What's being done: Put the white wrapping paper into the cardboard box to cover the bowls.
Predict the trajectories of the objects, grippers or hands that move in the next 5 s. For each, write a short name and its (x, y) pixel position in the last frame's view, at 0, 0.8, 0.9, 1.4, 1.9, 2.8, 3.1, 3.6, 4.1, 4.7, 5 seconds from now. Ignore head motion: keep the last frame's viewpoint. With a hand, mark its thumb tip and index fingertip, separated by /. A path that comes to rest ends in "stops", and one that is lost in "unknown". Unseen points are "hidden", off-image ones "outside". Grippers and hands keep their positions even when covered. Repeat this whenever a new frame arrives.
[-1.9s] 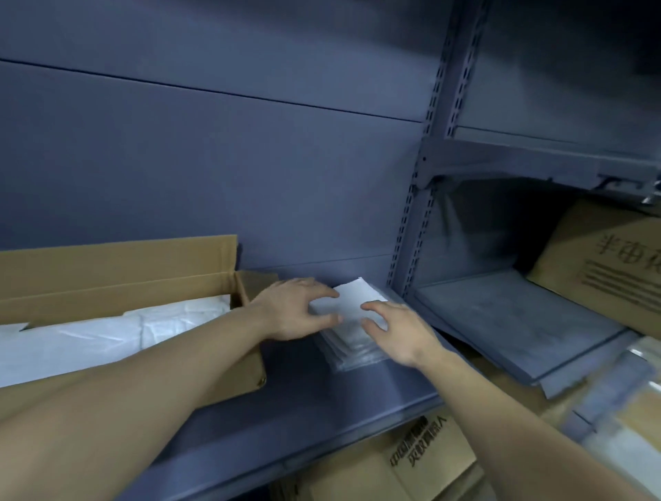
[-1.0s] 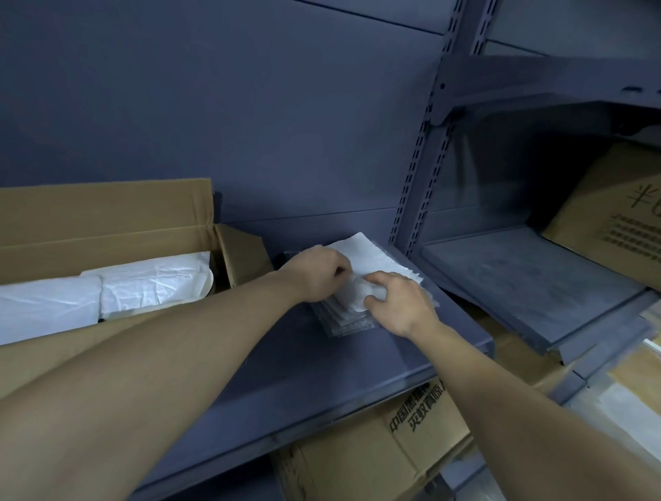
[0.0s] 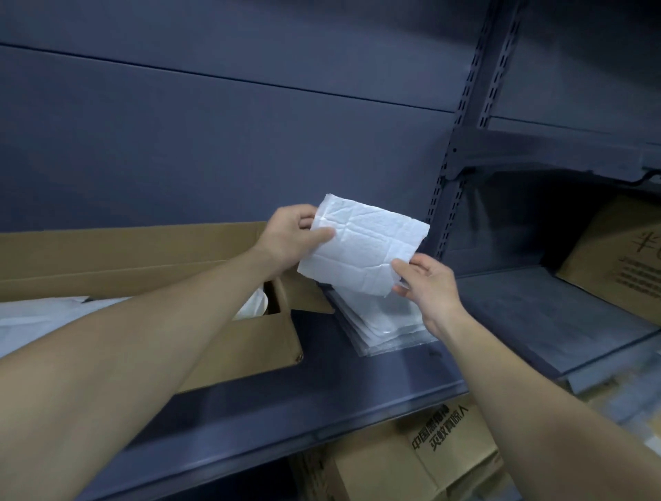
white padded wrapping sheet: (362, 246) (203, 249) (202, 258) (213, 291) (217, 304) (209, 307) (210, 308) (202, 310) (201, 309) (226, 311) (226, 311)
left hand: (331, 233)/(332, 225) (149, 253)/(137, 261) (147, 265)/(134, 272) (170, 322)/(169, 321) (170, 306)/(158, 312) (181, 315)/(199, 308) (187, 321)/(198, 327) (186, 324)/(194, 328) (193, 316)/(174, 337) (245, 303)/(246, 273) (307, 307)/(308, 287)
right hand: (393, 262)/(400, 269) (255, 252)/(250, 252) (253, 258)/(249, 259) (260, 291)/(258, 291) (263, 293)/(261, 282) (223, 305)/(217, 304) (219, 311)/(221, 322) (211, 293)/(220, 322) (206, 292)/(213, 325) (263, 293)/(264, 279) (329, 292)/(327, 281)

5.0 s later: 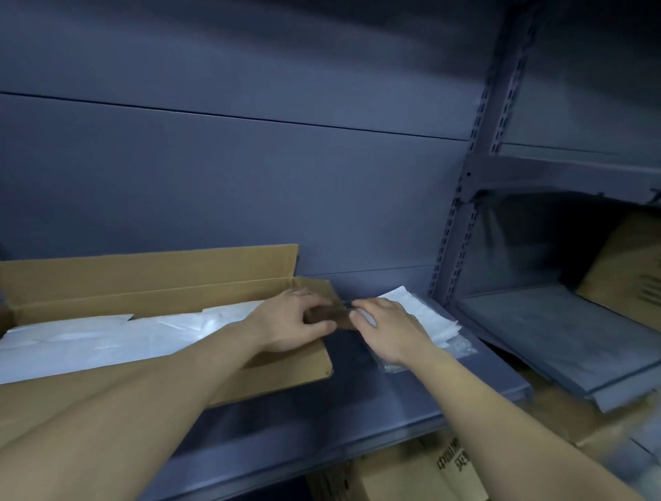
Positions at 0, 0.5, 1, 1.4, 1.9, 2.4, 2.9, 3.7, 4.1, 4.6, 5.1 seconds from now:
white wrapping sheet with blue label: (418, 315) (418, 315) (402, 313) (404, 308) (413, 314) (374, 283) (258, 265) (26, 253) outside outside outside
left hand: (336, 323)/(334, 305) (401, 335)/(397, 318) (400, 345)/(399, 342) (404, 319)/(407, 312) (398, 296)/(385, 310) (344, 264)/(338, 271) (198, 251)/(190, 261) outside outside outside outside
right hand: (355, 310)/(351, 299) (413, 343)/(411, 327) (415, 345)/(408, 341) (416, 322)/(410, 320) (437, 329)/(438, 319) (406, 289)/(410, 295) (292, 253)/(289, 249) (34, 260)/(54, 267) outside/(4, 287) outside outside

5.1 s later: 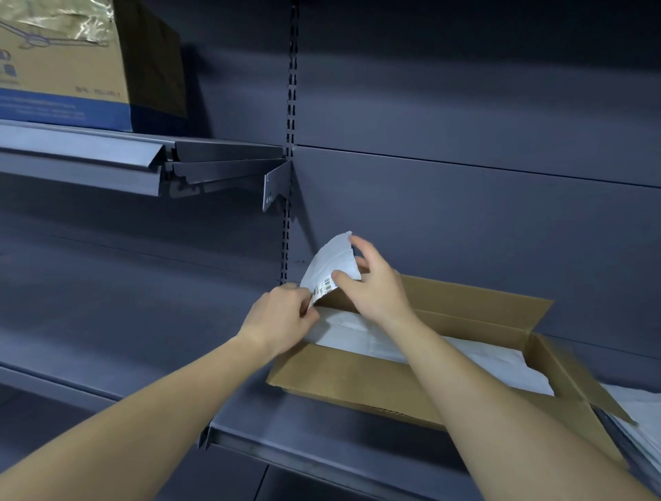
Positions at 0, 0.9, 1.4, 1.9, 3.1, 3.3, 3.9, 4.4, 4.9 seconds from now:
white wrapping sheet with blue label: (328, 269) (323, 271) (329, 265) (333, 260) (337, 288) (337, 289) (323, 286) (322, 289) (322, 298)
left hand: (311, 306)/(296, 317) (302, 309)/(287, 317) (303, 301)/(291, 312) (307, 297)/(290, 305) (310, 314)/(295, 322) (315, 328)/(294, 328) (294, 263)/(292, 311) (317, 291)/(323, 291) (319, 282)/(323, 268)
right hand: (336, 271)/(346, 237) (335, 280)/(340, 250) (346, 268)/(347, 242) (353, 263)/(354, 239) (368, 251)/(349, 274) (335, 252)/(320, 288) (326, 246)/(304, 290) (325, 243)/(286, 283) (321, 268)/(304, 278)

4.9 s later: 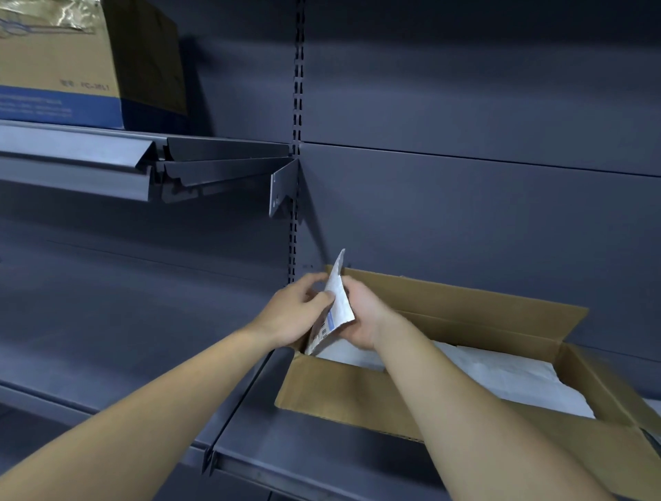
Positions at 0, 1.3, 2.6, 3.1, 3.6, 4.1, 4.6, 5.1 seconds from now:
white wrapping sheet with blue label: (334, 308) (339, 317) (333, 329) (330, 331) (335, 328) (334, 330) (316, 327) (316, 327)
left hand: (330, 291)/(335, 276) (334, 344)/(336, 329) (344, 351)/(339, 368) (345, 353)/(336, 372) (346, 355)/(355, 361) (351, 348)/(350, 372) (431, 354)/(419, 336) (567, 371)/(544, 348)
right hand: (332, 275)/(313, 287) (337, 327)/(335, 299) (336, 317)/(333, 311) (331, 327)/(322, 315) (339, 339)/(333, 318) (345, 338)/(339, 319) (439, 346)/(431, 328) (606, 386)/(588, 359)

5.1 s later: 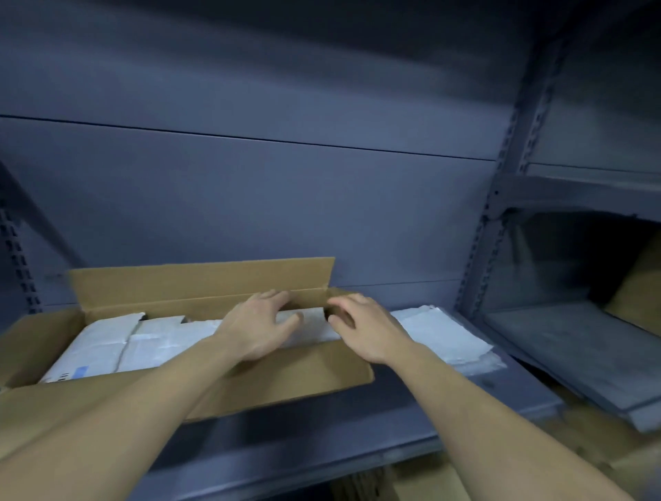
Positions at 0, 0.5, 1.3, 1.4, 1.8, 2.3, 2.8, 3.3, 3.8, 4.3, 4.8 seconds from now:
white padded wrapping sheet: (442, 334) (442, 334) (440, 331) (441, 329) (418, 318) (390, 283) (306, 275) (279, 270) (310, 293) (341, 289) (331, 280)
left hand: (300, 311)/(298, 298) (412, 323)/(406, 309) (413, 329)/(413, 312) (412, 333)/(413, 314) (407, 314)/(406, 284) (374, 284)/(360, 293) (295, 274)/(282, 280) (272, 269)/(260, 270) (304, 280)/(287, 292) (319, 251)/(348, 284) (328, 276)/(342, 269)
right hand: (332, 313)/(327, 296) (430, 343)/(428, 327) (439, 352)/(429, 344) (445, 345)/(433, 340) (451, 315)/(441, 309) (413, 270)/(414, 240) (301, 331)/(328, 271) (263, 317)/(296, 267) (313, 318)/(331, 269) (341, 267)/(332, 261) (330, 268)/(323, 258)

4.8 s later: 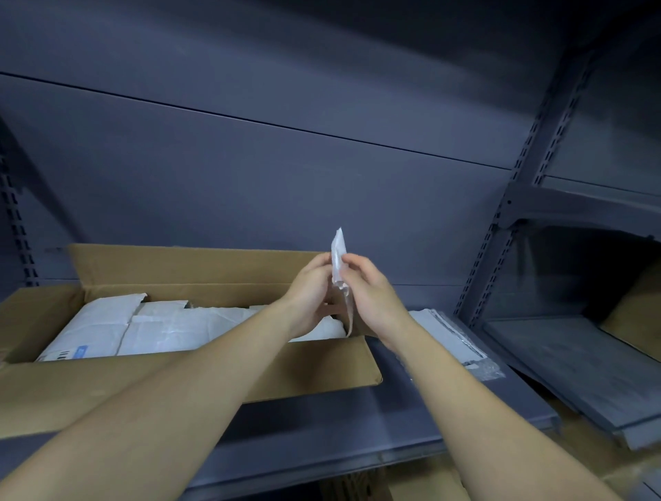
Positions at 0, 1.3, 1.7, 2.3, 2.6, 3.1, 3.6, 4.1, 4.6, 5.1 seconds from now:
white padded wrapping sheet: (342, 277) (333, 301) (328, 313) (315, 318) (317, 319) (308, 320) (308, 319) (305, 320) (306, 321) (303, 315)
left hand: (341, 273)/(355, 267) (339, 298)/(337, 310) (318, 315)/(324, 302) (310, 330)/(310, 321) (318, 333)/(319, 325) (311, 337)/(314, 314) (305, 340)/(302, 306) (309, 338)/(307, 305) (306, 339)/(304, 309) (307, 322)/(301, 294)
right hand: (345, 265)/(338, 254) (336, 329)/(336, 319) (345, 312)/(335, 301) (330, 320)/(319, 317) (317, 316)/(313, 300) (311, 331)/(308, 312) (321, 331)/(322, 330) (315, 326)/(314, 305) (317, 327)/(316, 316) (312, 313)/(304, 292)

